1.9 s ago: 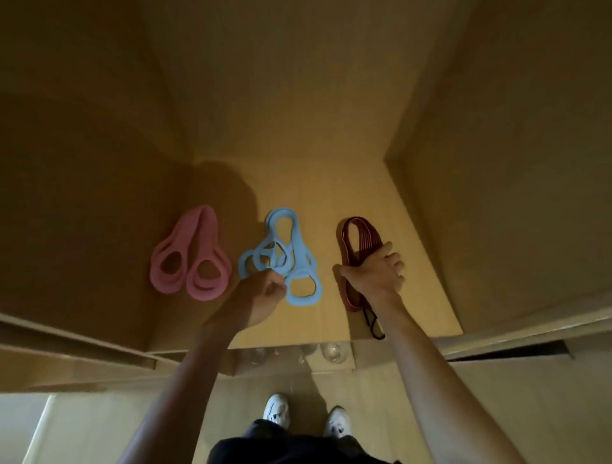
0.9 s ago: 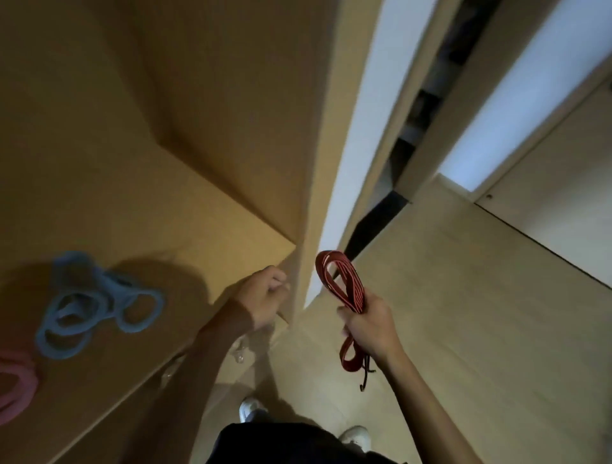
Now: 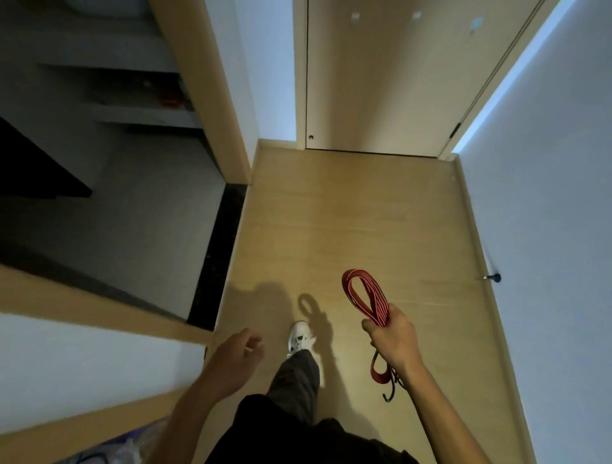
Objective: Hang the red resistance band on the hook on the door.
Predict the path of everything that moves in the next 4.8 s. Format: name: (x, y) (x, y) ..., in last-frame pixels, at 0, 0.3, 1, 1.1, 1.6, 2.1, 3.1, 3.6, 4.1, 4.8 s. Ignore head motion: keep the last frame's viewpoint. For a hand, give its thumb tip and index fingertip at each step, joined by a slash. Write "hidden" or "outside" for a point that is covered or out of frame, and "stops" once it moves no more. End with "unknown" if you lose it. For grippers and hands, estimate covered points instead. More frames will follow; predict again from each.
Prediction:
red striped resistance band with hooks: (377, 316) (391, 242) (413, 108) (409, 100) (392, 36) outside outside outside outside outside
left hand: (263, 340)/(263, 332) (304, 222)/(303, 223) (354, 111)/(351, 117) (352, 97)/(348, 103) (346, 25)/(346, 29) outside outside outside outside outside
right hand: (365, 322)/(369, 317) (380, 248)/(383, 244) (407, 110)/(408, 106) (404, 103)/(405, 100) (385, 38)/(387, 34) outside outside outside outside outside

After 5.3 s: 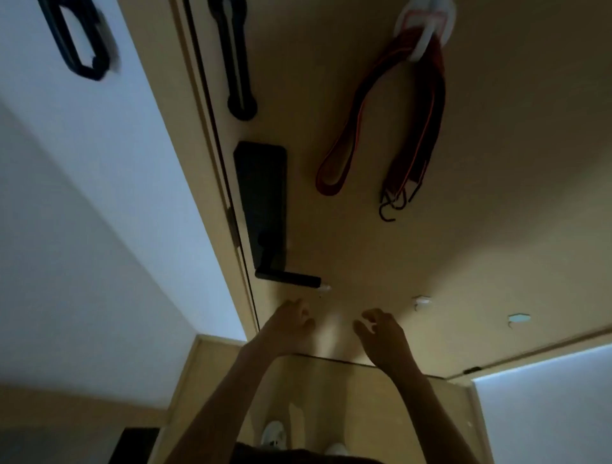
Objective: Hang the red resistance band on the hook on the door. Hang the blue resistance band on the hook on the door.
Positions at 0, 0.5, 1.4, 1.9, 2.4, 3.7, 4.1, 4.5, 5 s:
left hand: (311, 314)/(308, 313) (269, 430)/(268, 431) outside unknown
right hand: (354, 321)/(360, 312) (314, 422)/(318, 412) outside unknown

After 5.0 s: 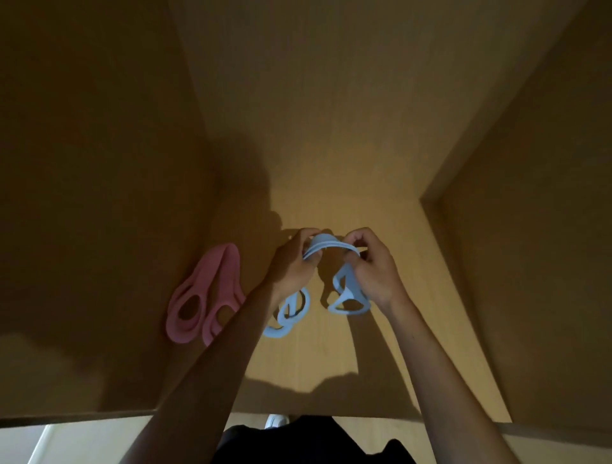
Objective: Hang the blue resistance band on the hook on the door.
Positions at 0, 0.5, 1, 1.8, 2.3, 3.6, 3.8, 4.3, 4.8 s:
blue resistance band: (330, 251) (350, 232) (362, 261) (418, 334) outside outside outside outside outside
blue resistance band: (330, 255) (349, 236) (358, 264) (414, 337) outside outside outside outside outside
left hand: (318, 252)/(321, 235) (343, 239)/(341, 226) (356, 247)/(352, 243) (354, 294)/(358, 294) outside outside outside outside outside
right hand: (346, 251)/(343, 249) (358, 243)/(357, 238) (365, 240)/(364, 243) (415, 331)/(415, 348) outside outside outside outside outside

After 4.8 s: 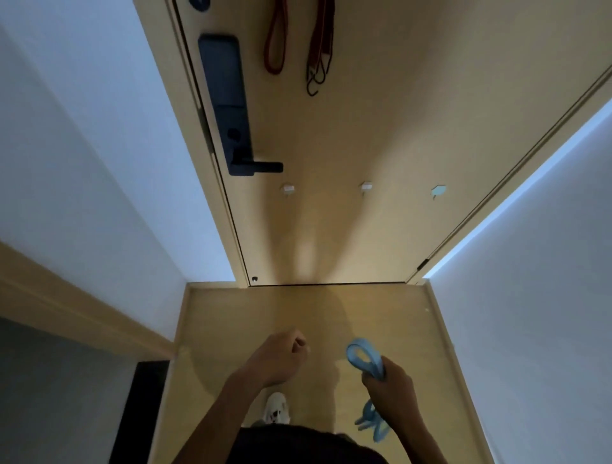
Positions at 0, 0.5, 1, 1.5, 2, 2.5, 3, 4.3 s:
blue resistance band: (371, 378) (375, 253) (423, 148) (439, 39) outside outside outside (408, 31)
blue resistance band: (371, 382) (377, 251) (431, 143) (449, 30) outside outside outside (428, 28)
left hand: (309, 343)/(307, 345) (371, 226)/(368, 222) (433, 114)/(427, 117) (456, 18)/(454, 14) outside outside outside (405, 32)/(416, 13)
right hand: (367, 377)/(372, 380) (369, 253)/(369, 251) (426, 137)/(428, 132) (457, 31)/(460, 28) outside outside outside (447, 24)/(447, 20)

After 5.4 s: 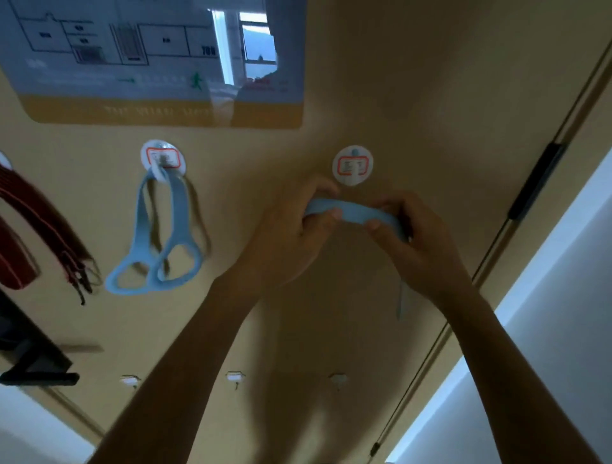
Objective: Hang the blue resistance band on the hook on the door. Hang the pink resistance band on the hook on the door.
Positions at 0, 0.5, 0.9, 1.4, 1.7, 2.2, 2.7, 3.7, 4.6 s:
blue resistance band: (354, 212) (358, 170) (354, 227) (350, 223) (350, 223) hidden hidden hidden hidden
left hand: (338, 207)/(341, 195) (335, 169)/(329, 155) (340, 197)/(337, 206) (314, 237)/(313, 238) (288, 313)/(289, 317) outside unknown
right hand: (367, 220)/(371, 206) (379, 171)/(382, 158) (363, 210)/(363, 200) (385, 248)/(391, 235) (378, 313)/(377, 310) outside outside unknown

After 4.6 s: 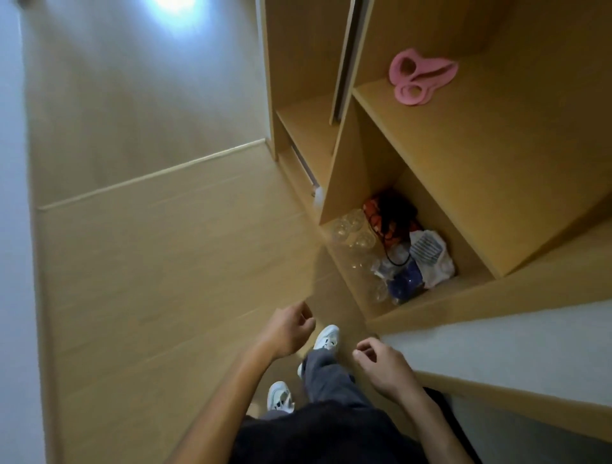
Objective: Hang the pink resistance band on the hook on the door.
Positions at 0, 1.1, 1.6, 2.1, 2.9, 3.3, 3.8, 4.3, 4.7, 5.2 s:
pink resistance band: (421, 77) (421, 77) (417, 77) (413, 78) (470, 128) (438, 253) outside outside outside outside
left hand: (312, 316)/(309, 318) (392, 90)/(393, 95) (395, 88)/(390, 95) (395, 85)/(393, 92) (433, 112)/(425, 119) (442, 202)/(435, 200) (367, 430)/(365, 421) outside outside outside
right hand: (353, 351)/(354, 353) (420, 60)/(423, 84) unknown

